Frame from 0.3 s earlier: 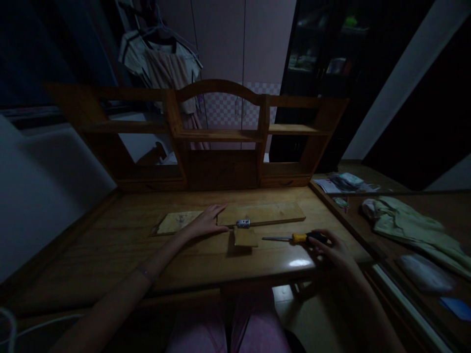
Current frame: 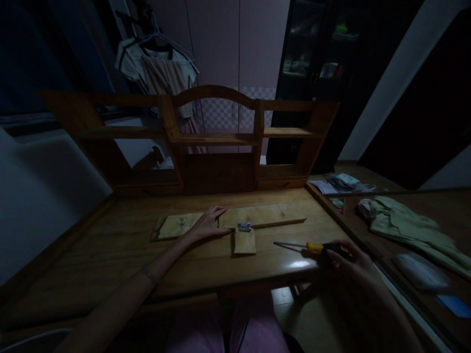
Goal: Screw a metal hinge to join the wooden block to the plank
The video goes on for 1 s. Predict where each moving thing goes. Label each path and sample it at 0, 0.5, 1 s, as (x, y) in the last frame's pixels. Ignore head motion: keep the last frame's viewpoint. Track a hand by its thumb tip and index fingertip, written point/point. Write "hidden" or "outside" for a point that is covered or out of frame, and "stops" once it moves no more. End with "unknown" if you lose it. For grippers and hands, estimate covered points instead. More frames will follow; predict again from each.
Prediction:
long wooden plank: (230, 219) (287, 204) (297, 201)
small wooden block with metal hinge: (245, 240) (303, 222) (313, 215)
yellow and black screwdriver: (315, 248) (351, 256) (323, 236)
left hand: (229, 231)/(228, 209) (287, 214)/(280, 197) (299, 209)/(292, 195)
right hand: (329, 253)/(332, 244) (370, 265)/(373, 258) (339, 238)/(339, 233)

